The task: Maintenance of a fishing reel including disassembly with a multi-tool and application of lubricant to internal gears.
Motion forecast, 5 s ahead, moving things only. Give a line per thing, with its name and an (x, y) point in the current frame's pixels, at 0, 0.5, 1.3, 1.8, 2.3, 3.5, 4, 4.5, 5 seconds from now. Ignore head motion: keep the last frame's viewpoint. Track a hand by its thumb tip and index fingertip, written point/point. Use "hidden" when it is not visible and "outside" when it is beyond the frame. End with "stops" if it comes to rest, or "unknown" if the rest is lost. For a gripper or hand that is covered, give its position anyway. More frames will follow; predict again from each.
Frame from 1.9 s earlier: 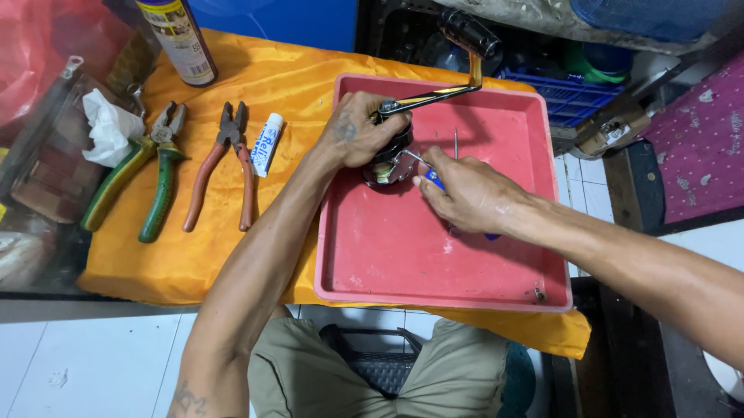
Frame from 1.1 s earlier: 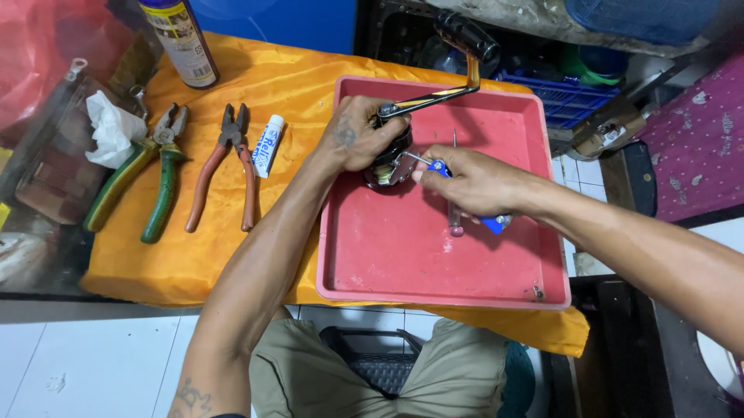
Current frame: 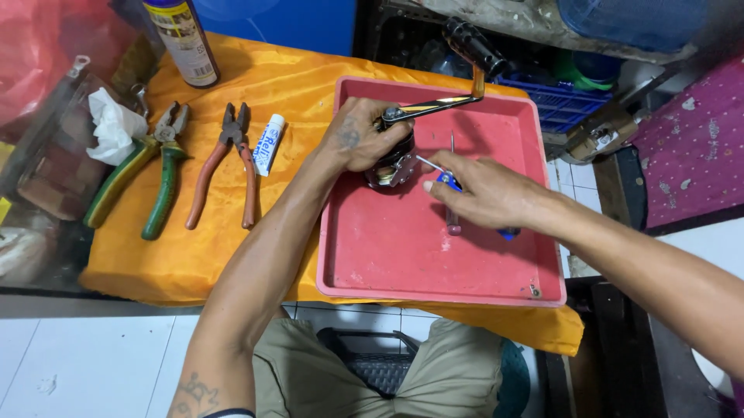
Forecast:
blue-handled screwdriver: (463, 195) (447, 202) (453, 204) (449, 200) (448, 202) (447, 196) (445, 195) (455, 205) (451, 208)
right hand: (430, 189)/(422, 176) (417, 203)/(407, 190) (411, 195)/(405, 202) (412, 197)/(409, 180) (411, 190)/(408, 195) (416, 191)/(412, 182) (424, 192)/(422, 180) (419, 201)/(410, 186) (417, 203)/(403, 184)

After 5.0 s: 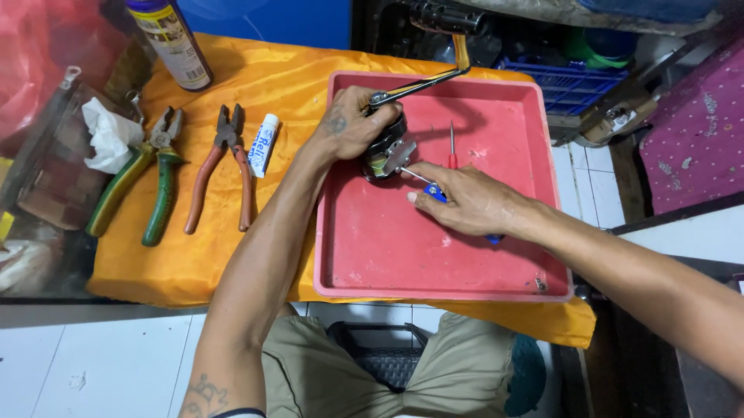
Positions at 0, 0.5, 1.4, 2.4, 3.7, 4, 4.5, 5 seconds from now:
blue-handled screwdriver: (449, 203) (454, 202) (449, 199) (459, 197) hidden hidden (457, 187) (450, 186)
right hand: (413, 199)/(399, 179) (412, 195)/(405, 201) (411, 196)/(410, 195) (436, 193)/(426, 169) (429, 188)/(416, 155) (424, 189)/(417, 156) (415, 187)/(415, 187) (433, 180)/(424, 164)

